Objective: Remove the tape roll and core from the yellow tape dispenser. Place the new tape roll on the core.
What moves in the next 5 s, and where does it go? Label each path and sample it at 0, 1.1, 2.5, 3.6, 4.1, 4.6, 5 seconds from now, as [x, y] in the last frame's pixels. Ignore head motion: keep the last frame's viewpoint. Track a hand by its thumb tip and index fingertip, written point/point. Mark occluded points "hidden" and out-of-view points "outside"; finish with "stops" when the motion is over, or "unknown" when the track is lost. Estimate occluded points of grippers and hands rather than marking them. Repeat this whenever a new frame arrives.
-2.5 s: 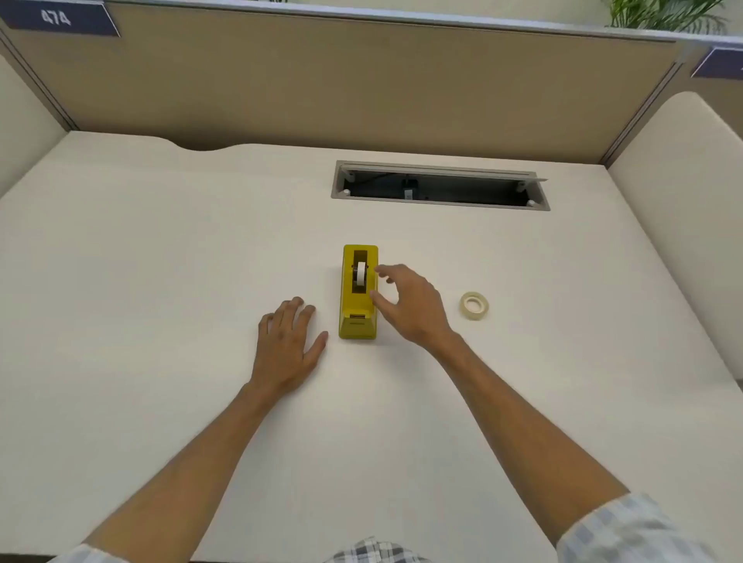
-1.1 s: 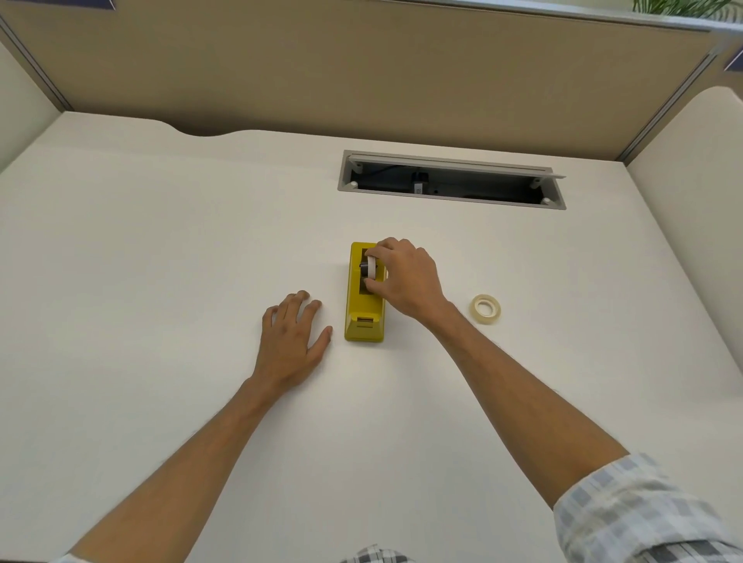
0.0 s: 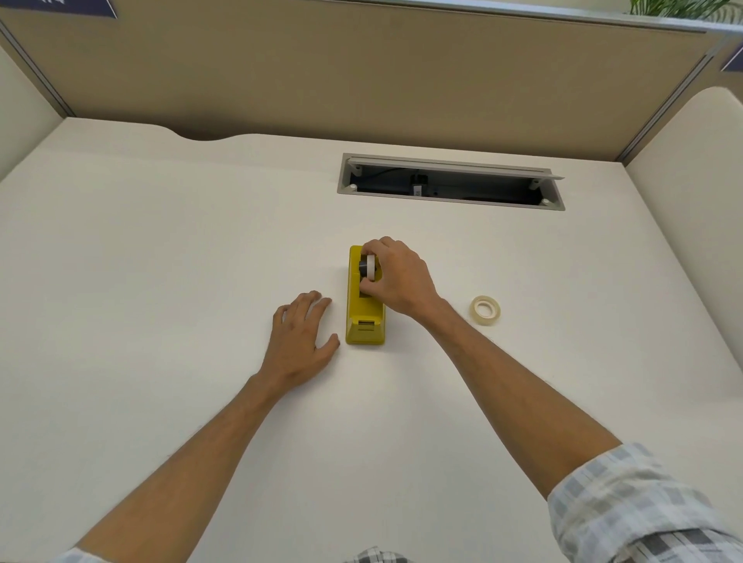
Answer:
black plastic dispenser core: [365, 268] [370, 282] [398, 326] [391, 323] [397, 317] [416, 315] [418, 320]
small white tape roll: [370, 267] [380, 281] [441, 355] [433, 359] stops
cream tape roll: [484, 310] [484, 310] [484, 310] [483, 309] [476, 302] [441, 314] [428, 319]
left hand: [338, 334]/[328, 301] [344, 307]/[338, 284] [395, 334]/[400, 317] [382, 329]/[392, 309] [388, 324]/[391, 305] [407, 318]/[411, 300] [409, 324]/[416, 304]
right hand: [359, 284]/[364, 256] [369, 292]/[364, 274] [432, 369]/[447, 333] [473, 323]/[492, 295] [470, 307]/[480, 285] [443, 319]/[438, 297] [430, 319]/[427, 302]

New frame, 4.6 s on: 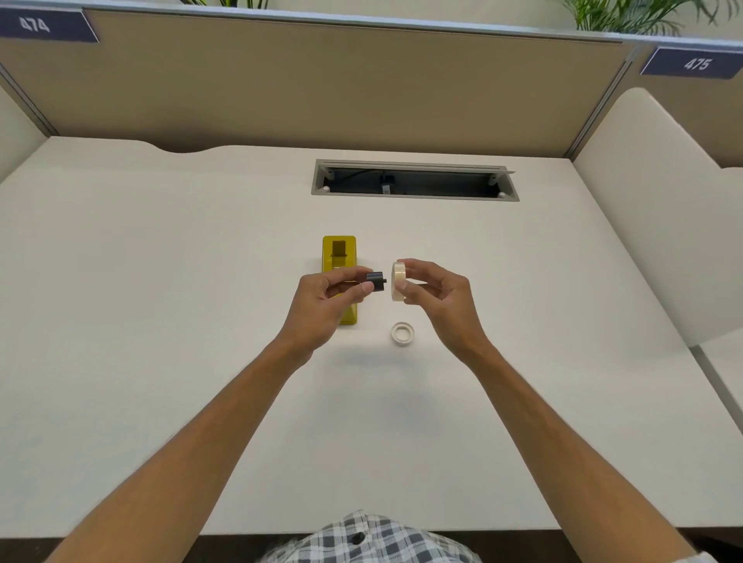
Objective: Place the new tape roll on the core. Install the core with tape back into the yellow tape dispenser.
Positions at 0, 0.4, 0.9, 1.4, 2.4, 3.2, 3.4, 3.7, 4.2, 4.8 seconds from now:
black plastic dispenser core: [375, 281] [376, 282] [369, 282] [366, 279] [345, 270] [336, 257] stops
cream tape roll: [398, 281] [386, 285] [374, 286] [368, 280] [346, 272] [332, 257] [334, 256] stops
left hand: [368, 285]/[372, 271] [369, 288]/[374, 271] [366, 289]/[367, 269] [360, 286]/[362, 267] [338, 275]/[342, 258] [326, 262]/[331, 248] [327, 261]/[329, 248] [325, 261]/[326, 247] [327, 257]/[330, 248] [318, 255]/[320, 247]
right hand: [399, 283]/[396, 267] [386, 282]/[386, 272] [375, 279]/[379, 272] [382, 281]/[370, 265] [344, 287]/[350, 254] [332, 271]/[336, 242] [333, 269]/[337, 243] stops

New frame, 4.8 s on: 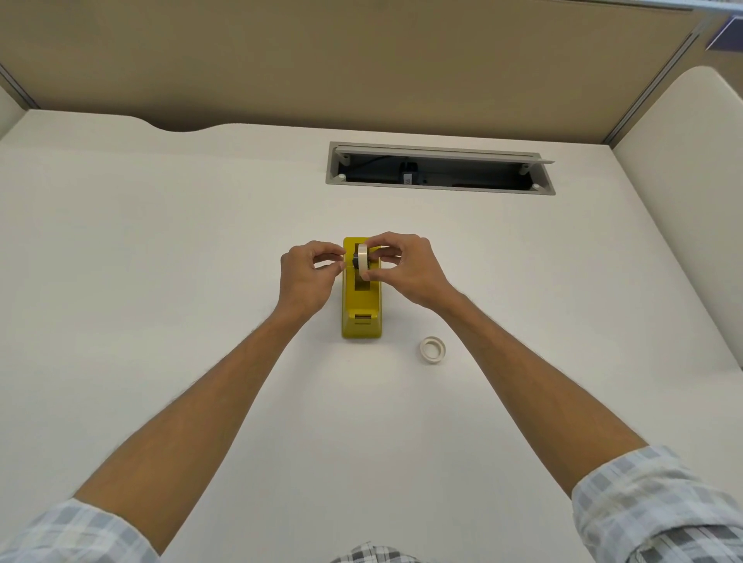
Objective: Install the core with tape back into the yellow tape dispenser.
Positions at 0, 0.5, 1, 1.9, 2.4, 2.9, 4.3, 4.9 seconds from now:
left hand: [340, 262]/[343, 252] [353, 262]/[354, 249] [355, 266]/[354, 253] [347, 282]/[340, 255] [348, 281]/[341, 248] [368, 266]/[362, 242] [367, 278]/[363, 247] [366, 275]/[362, 247]
right hand: [363, 276]/[367, 248] [363, 277]/[367, 249] [363, 282]/[366, 253] [366, 274]/[372, 247] [368, 280]/[377, 254] [370, 262]/[368, 257] [362, 249]/[368, 259] [365, 259]/[364, 263]

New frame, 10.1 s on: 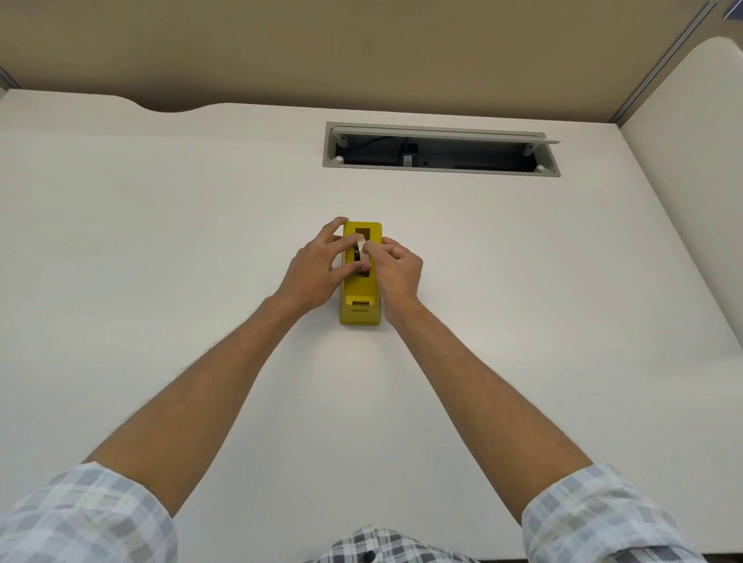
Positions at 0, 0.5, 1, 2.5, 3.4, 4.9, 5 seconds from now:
right hand: [361, 248]/[360, 256] [361, 244]/[359, 254] [358, 243]/[356, 253] [356, 241]/[355, 251] [350, 235]/[353, 252] [367, 242]/[368, 249] [361, 243]/[366, 244]

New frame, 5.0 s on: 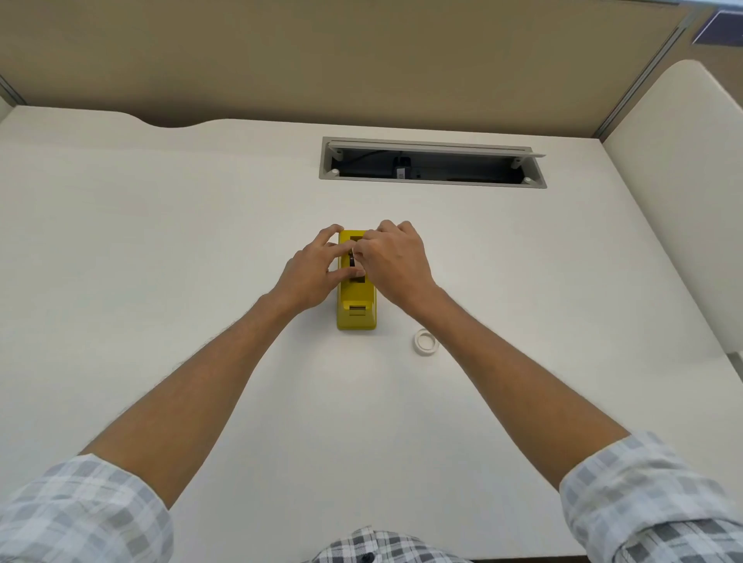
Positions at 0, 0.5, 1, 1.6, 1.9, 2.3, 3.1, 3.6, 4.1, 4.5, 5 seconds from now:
right hand: [356, 250]/[361, 251] [354, 253]/[356, 246] [352, 251]/[357, 237] [356, 252]/[352, 247] [356, 242]/[359, 248] [354, 250]/[359, 241] [357, 253]/[356, 244] [355, 244]/[358, 251] [361, 253]/[362, 249] [367, 255]/[367, 255] [370, 261]/[372, 260]

